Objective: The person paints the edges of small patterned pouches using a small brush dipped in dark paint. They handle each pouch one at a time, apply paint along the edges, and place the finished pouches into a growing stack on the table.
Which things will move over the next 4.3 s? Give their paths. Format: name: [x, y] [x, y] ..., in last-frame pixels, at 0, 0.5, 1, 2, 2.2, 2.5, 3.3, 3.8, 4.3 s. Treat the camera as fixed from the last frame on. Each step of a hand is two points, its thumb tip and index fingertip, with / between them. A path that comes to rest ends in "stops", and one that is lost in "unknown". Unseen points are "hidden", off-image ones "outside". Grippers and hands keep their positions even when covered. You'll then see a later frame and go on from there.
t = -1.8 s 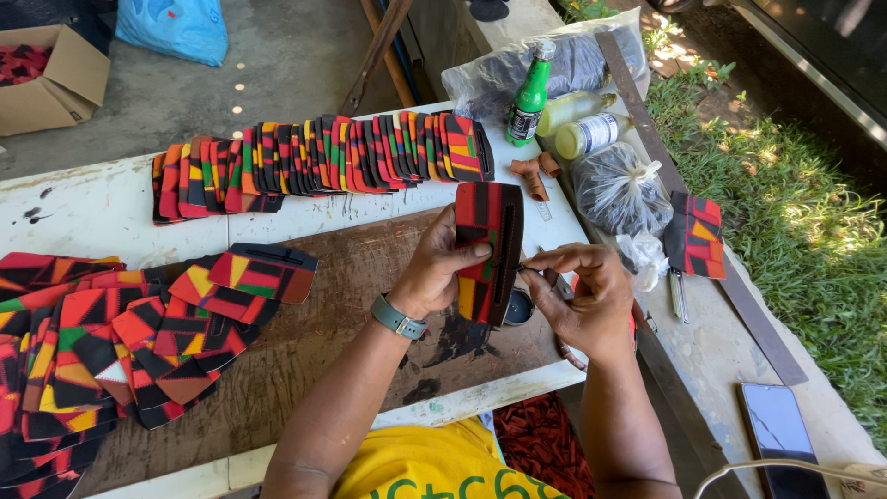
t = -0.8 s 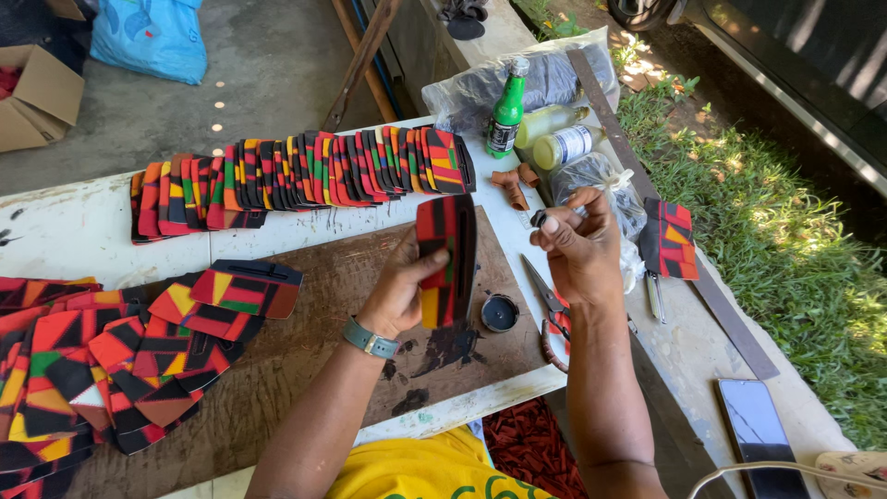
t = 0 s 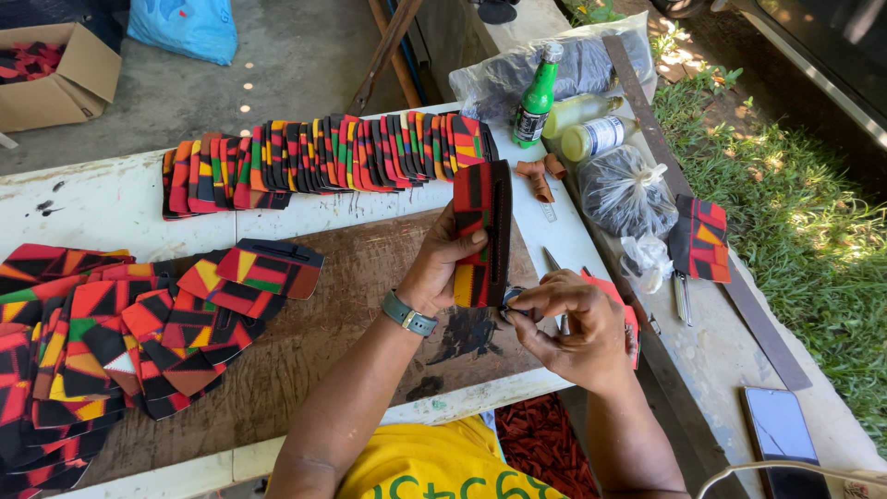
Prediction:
patterned zip pouch: [481, 233] [488, 269] [470, 239] [489, 257] [488, 262] [491, 274] [473, 242] [481, 276] [409, 240]
small paint brush: [509, 309] [531, 264] [534, 268] [517, 291] [520, 290] [530, 282] [519, 294] [524, 263] [628, 306]
left hand: [483, 236]/[485, 200] [488, 274]/[501, 219] [473, 241]/[479, 204] [488, 259]/[496, 210] [490, 266]/[500, 214] [490, 278]/[506, 222] [475, 243]/[480, 205] [481, 281]/[495, 227] [415, 237]/[400, 207]
right hand: [512, 316]/[550, 311] [531, 272]/[572, 262] [539, 276]/[583, 263] [518, 298]/[560, 295] [520, 297]/[560, 297] [527, 286]/[568, 287] [529, 302]/[571, 296] [527, 265]/[566, 260] [635, 307]/[656, 242]

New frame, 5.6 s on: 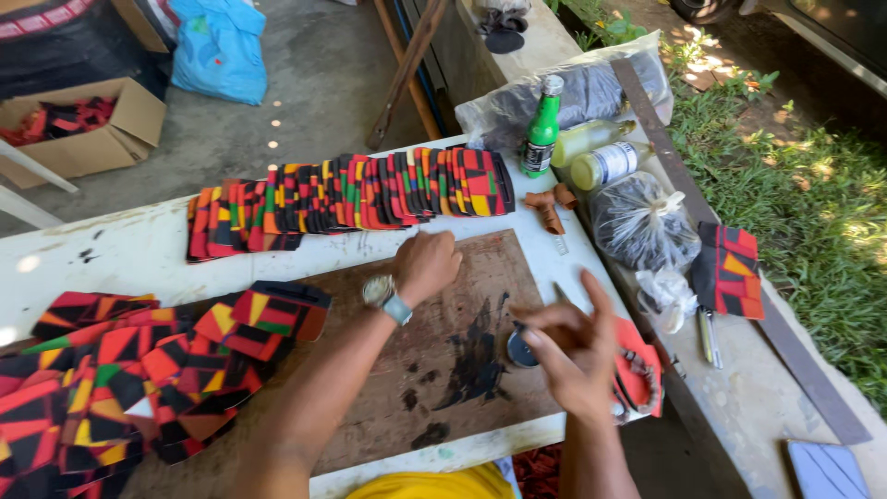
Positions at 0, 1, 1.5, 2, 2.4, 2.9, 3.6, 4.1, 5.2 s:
small paint brush: [520, 326] [348, 312] [354, 296] [344, 304] [336, 304] [397, 352] [390, 371] [405, 371] [514, 339]
patterned pouch with brown corner: [281, 310] [281, 310] [281, 310] [281, 310] [281, 310] [287, 308] [270, 342] [207, 440] [185, 463]
left hand: [460, 254]/[446, 253] [421, 286]/[428, 277] [427, 281]/[425, 268] [425, 271]/[423, 260] [422, 275]/[418, 261] [286, 315]/[249, 285] [298, 321]/[267, 296] [238, 410]/[192, 354] [320, 375]/[292, 338]
right hand: [531, 336]/[583, 276] [358, 309]/[358, 256] [361, 295]/[357, 245] [356, 304]/[350, 251] [349, 310]/[347, 251] [403, 360]/[415, 306] [399, 376]/[405, 327] [413, 372]/[426, 329] [521, 346]/[546, 307]

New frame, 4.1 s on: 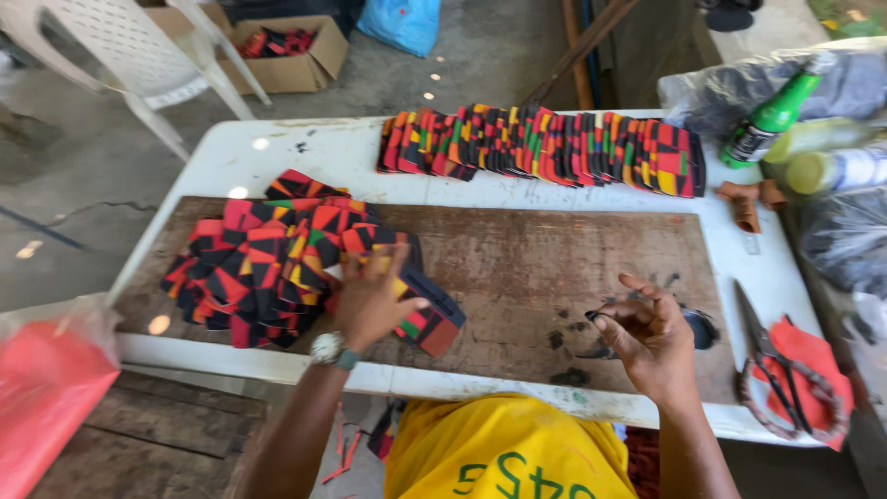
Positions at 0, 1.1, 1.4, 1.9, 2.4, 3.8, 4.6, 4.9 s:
small paint brush: [593, 316] [738, 319] [793, 327] [790, 346] [803, 313] [760, 305] [716, 313] [729, 309]
patterned pouch with brown corner: [423, 313] [446, 317] [446, 317] [446, 317] [430, 313] [464, 315] [607, 282] [665, 269]
left hand: [423, 304]/[399, 244] [508, 295]/[485, 255] [626, 208]/[612, 204] [661, 221]/[657, 201] [463, 290]/[448, 259] [430, 317]/[413, 302] [570, 299]/[566, 260] [638, 284]/[623, 230]
right hand: [603, 320]/[628, 281] [747, 328]/[796, 294] [802, 336]/[863, 309] [798, 356]/[854, 333] [801, 329]/[808, 324] [764, 313]/[767, 302] [716, 326]/[726, 302] [739, 316]/[757, 294]

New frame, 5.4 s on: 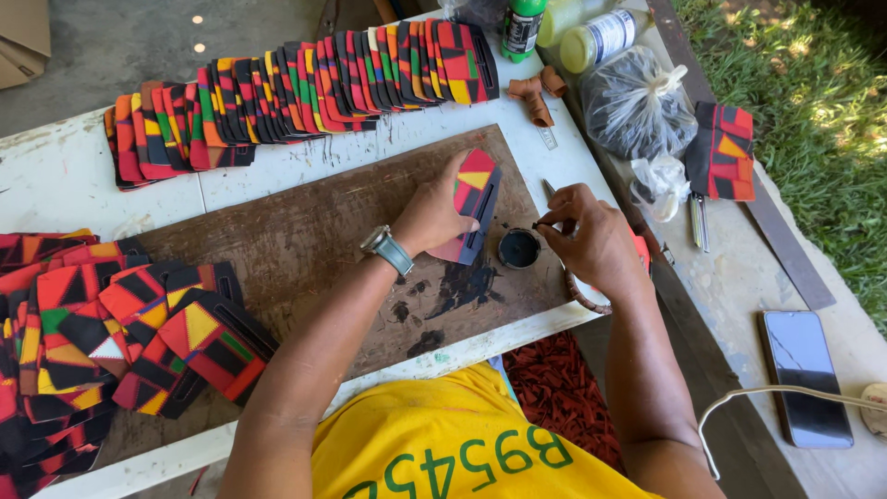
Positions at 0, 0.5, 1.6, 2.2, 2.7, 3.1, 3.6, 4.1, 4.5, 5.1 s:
small paint brush: [536, 226] [541, 224] [539, 229] [545, 227] [536, 225] [480, 214] [461, 236] [473, 201] [520, 240] [531, 227]
patterned pouch with brown corner: [467, 207] [469, 232] [440, 287] [445, 234] [423, 295] [396, 196] [409, 185] [434, 243] [371, 234] [417, 207]
left hand: [477, 223]/[465, 146] [476, 246]/[471, 180] [430, 291]/[455, 248] [448, 241]/[453, 190] [413, 293]/[440, 267] [414, 194]/[411, 133] [422, 184]/[420, 130] [436, 243]/[451, 187] [375, 238]/[373, 195] [418, 211]/[413, 166]
right hand: [542, 230]/[558, 208] [547, 229]/[567, 203] [546, 233]/[569, 211] [551, 231]/[575, 210] [542, 230]/[569, 208] [494, 222]/[531, 199] [466, 249]/[507, 232] [479, 212]/[526, 197] [521, 244]/[531, 223] [535, 231]/[545, 217]

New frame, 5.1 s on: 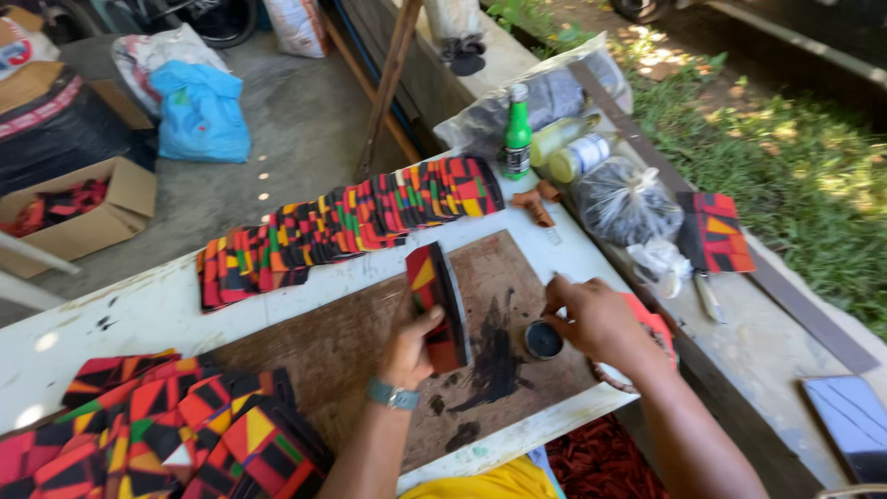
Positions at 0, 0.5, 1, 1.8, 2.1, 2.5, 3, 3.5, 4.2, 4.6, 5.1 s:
small paint brush: [546, 316] [513, 337] [513, 314] [508, 289] [496, 350] [500, 338] [513, 273] [511, 272] [484, 358] [479, 350] [490, 248]
patterned pouch with brown corner: [438, 306] [474, 275] [483, 302] [479, 297] [466, 281] [472, 305] [478, 334] [479, 333] [449, 286] [456, 294] [471, 322]
left hand: [442, 311]/[436, 274] [476, 275]/[474, 242] [484, 304]/[488, 267] [483, 297]/[488, 262] [469, 284]/[469, 251] [474, 307]/[478, 264] [477, 336]/[488, 283] [476, 338]/[487, 284] [450, 290]/[451, 259] [457, 295]/[459, 260] [469, 325]/[473, 274]
right hand: [550, 319]/[557, 305] [523, 343]/[556, 326] [523, 323]/[557, 307] [517, 295]/[550, 279] [502, 358]/[531, 352] [506, 345]/[546, 341] [522, 280]/[563, 269] [521, 275]/[559, 261] [494, 370]/[533, 359] [485, 356]/[526, 358] [494, 246]/[531, 244]

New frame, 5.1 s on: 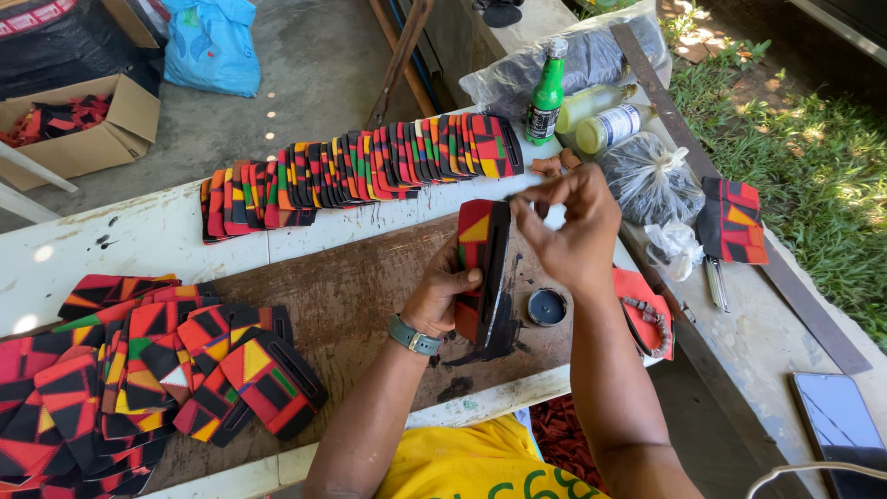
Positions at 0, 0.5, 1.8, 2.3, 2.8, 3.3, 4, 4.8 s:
small paint brush: [513, 198] [489, 302] [490, 298] [455, 313] [474, 317] [475, 321] [452, 326] [456, 317]
patterned pouch with brown corner: [481, 273] [462, 240] [325, 302] [282, 280] [243, 280] [229, 286] [251, 278] [249, 279]
patterned pouch with yellow triangle: [274, 383] [274, 383] [274, 383] [274, 383] [274, 383] [274, 383] [274, 383] [153, 398]
left hand: [480, 275]/[488, 227] [464, 241]/[467, 211] [329, 300]/[316, 272] [287, 277]/[269, 262] [249, 276]/[227, 263] [230, 282]/[216, 266] [233, 252]/[203, 239] [202, 372]/[79, 346]
right hand: [516, 197]/[556, 197] [496, 308]/[535, 312] [500, 304]/[527, 286] [468, 318]/[487, 297] [484, 323]/[503, 304] [485, 324]/[502, 306] [463, 329]/[477, 311] [467, 321]/[477, 301]

